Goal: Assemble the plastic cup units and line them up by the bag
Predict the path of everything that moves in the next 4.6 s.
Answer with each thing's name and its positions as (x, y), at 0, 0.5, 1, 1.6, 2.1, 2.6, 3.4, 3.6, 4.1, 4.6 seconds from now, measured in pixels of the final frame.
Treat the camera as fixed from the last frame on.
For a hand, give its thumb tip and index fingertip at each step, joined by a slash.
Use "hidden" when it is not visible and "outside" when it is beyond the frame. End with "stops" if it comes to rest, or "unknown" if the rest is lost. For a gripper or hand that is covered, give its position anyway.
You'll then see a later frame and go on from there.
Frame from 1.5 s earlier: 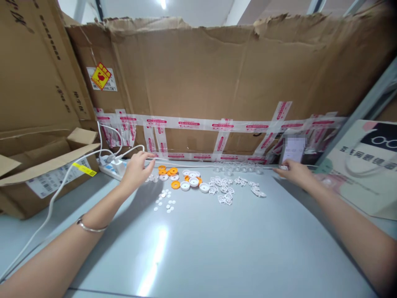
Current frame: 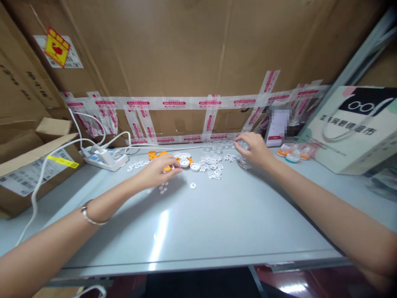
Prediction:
orange round plastic base: (167, 169) (167, 169) (167, 169) (167, 169) (164, 165) (192, 181) (193, 185) (188, 186) stops
left hand: (182, 171)/(182, 172) (141, 183)/(142, 181) (140, 183)/(140, 185) (139, 181)/(140, 182) (138, 180)/(141, 182) (144, 178)/(145, 180) (149, 177)/(150, 179) (162, 178)/(162, 179) (185, 182)/(189, 182) (178, 183)/(184, 181)
right hand: (236, 145)/(235, 145) (216, 168)/(212, 167) (213, 175)/(208, 174) (188, 164)/(187, 164) (164, 166)/(165, 161) (194, 186)/(188, 180) (191, 190)/(188, 182) (187, 190)/(184, 181) (187, 190)/(187, 174) (188, 192)/(190, 172)

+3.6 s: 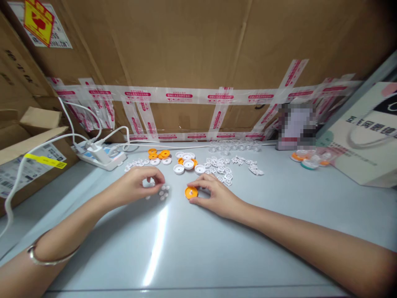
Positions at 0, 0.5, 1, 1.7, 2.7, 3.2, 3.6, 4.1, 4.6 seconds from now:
left hand: (162, 185)/(163, 186) (190, 191)/(194, 190) (182, 192)/(188, 189) (179, 198)/(192, 191) (179, 198)/(192, 192) stops
right hand: (192, 200)/(188, 188) (192, 200)/(192, 181) (193, 203)/(195, 179) (196, 194)/(190, 192) (196, 196)/(190, 193) (197, 196)/(189, 195) (198, 196)/(190, 195) stops

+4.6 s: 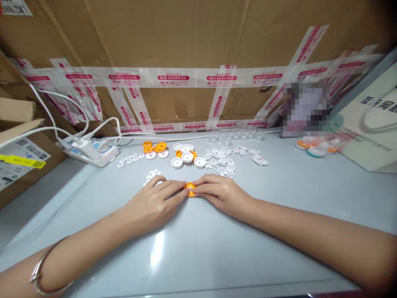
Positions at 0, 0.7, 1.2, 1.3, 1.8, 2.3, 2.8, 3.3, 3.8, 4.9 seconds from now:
tiny white gear: hidden hidden hidden hidden hidden (180, 187) (188, 189) (187, 191) (187, 191) (194, 187)
tiny white gear: hidden hidden hidden hidden hidden hidden hidden hidden (155, 178) (186, 192)
left hand: (177, 198)/(192, 191) (176, 200)/(192, 192) (149, 165)/(153, 166) (149, 168)/(153, 169) (154, 173)/(155, 174) (174, 188)/(181, 187) (183, 196)/(191, 196) (163, 173)/(169, 175) (156, 179)/(155, 179) (176, 198)/(190, 191)
right hand: (197, 192)/(190, 195) (197, 193)/(189, 194) (198, 193)/(190, 193) (197, 194)/(189, 193) (195, 197)/(189, 185) (196, 198)/(187, 184) (195, 198)/(187, 184) (195, 199)/(187, 191) (195, 199)/(189, 190) (204, 190)/(196, 189)

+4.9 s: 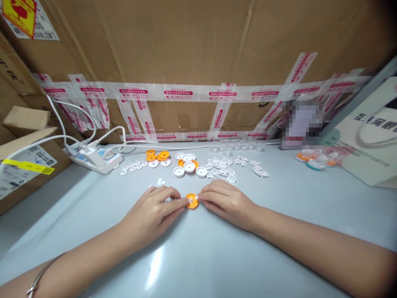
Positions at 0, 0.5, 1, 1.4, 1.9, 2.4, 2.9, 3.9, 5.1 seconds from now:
white round plastic cup: (201, 171) (201, 171) (201, 171) (201, 171) (200, 172) (201, 166) (199, 185) (193, 197) (192, 199)
left hand: (179, 208)/(192, 201) (177, 210)/(190, 205) (176, 209)/(190, 205) (177, 205)/(190, 200) (176, 200)/(185, 196) (174, 198)/(183, 192) (190, 216)/(189, 197) (193, 210)/(190, 199) (192, 210)/(188, 199)
right hand: (206, 200)/(198, 199) (202, 203)/(196, 202) (203, 204)/(198, 204) (207, 190)/(199, 189) (202, 180)/(199, 174) (204, 169)/(205, 171) (200, 185)/(192, 178) (190, 205)/(184, 192) (186, 212)/(182, 200)

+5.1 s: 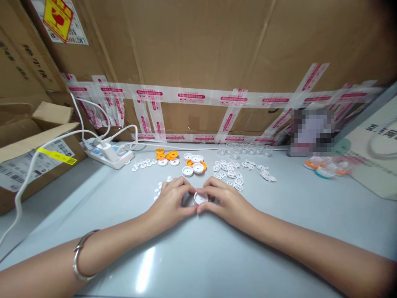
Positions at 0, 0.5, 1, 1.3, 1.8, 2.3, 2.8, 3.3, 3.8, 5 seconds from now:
orange round plastic base: hidden hidden hidden hidden (209, 194) (209, 196) (207, 197) (208, 194) (207, 198) (206, 210)
white round plastic cup: (201, 198) (201, 195) (204, 190) (204, 191) (205, 193) (206, 195) (204, 193) (204, 194) (203, 197) (207, 205)
left hand: (203, 207)/(198, 197) (203, 205)/(199, 194) (203, 198)/(203, 187) (201, 200)/(208, 178) (202, 201)/(205, 188) (201, 200)/(205, 188) (201, 195)/(201, 187) (203, 200)/(200, 188) (201, 204)/(201, 195) (201, 199)/(206, 183)
right hand: (197, 208)/(193, 197) (208, 187)/(204, 175) (209, 191)/(203, 189) (211, 189)/(203, 188) (211, 191)/(202, 191) (211, 189)/(202, 193) (211, 190)/(202, 195) (209, 193)/(200, 191) (206, 196)/(200, 196) (243, 158)/(234, 158)

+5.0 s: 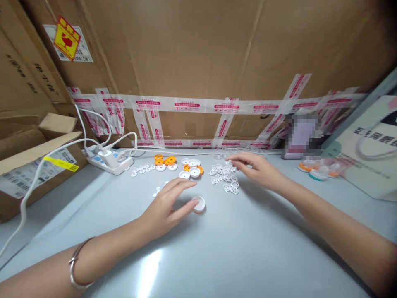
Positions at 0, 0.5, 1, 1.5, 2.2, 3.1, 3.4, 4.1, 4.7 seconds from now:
white perforated plastic plate: hidden (196, 194) (185, 182) (190, 183) (197, 192) (196, 194) (197, 195) (195, 198) (201, 192)
white perforated plastic plate: hidden hidden hidden (219, 171) (200, 190) (200, 192) (201, 194) (198, 196) (204, 190)
left hand: (195, 201)/(199, 186) (197, 201)/(196, 200) (188, 187)/(181, 188) (186, 189)/(185, 188) (187, 201)/(194, 199) (186, 203)/(195, 199) (186, 206)/(197, 201) (192, 203)/(196, 203) (197, 195)/(203, 201)
right hand: (235, 162)/(227, 162) (200, 193)/(191, 188) (220, 177)/(216, 175) (216, 167)/(222, 169) (203, 187)/(198, 184) (201, 192)/(197, 186) (200, 194)/(199, 190) (198, 196)/(194, 192) (202, 199)/(196, 188)

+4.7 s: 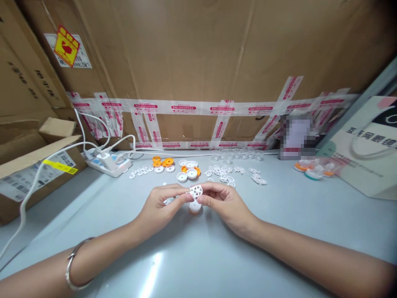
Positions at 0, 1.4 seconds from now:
white perforated plastic plate: (194, 193) (194, 179)
white perforated plastic plate: (198, 190) (206, 186)
left hand: (191, 196)/(197, 201) (192, 184)/(196, 172)
right hand: (195, 199)/(190, 189) (207, 191)/(209, 181)

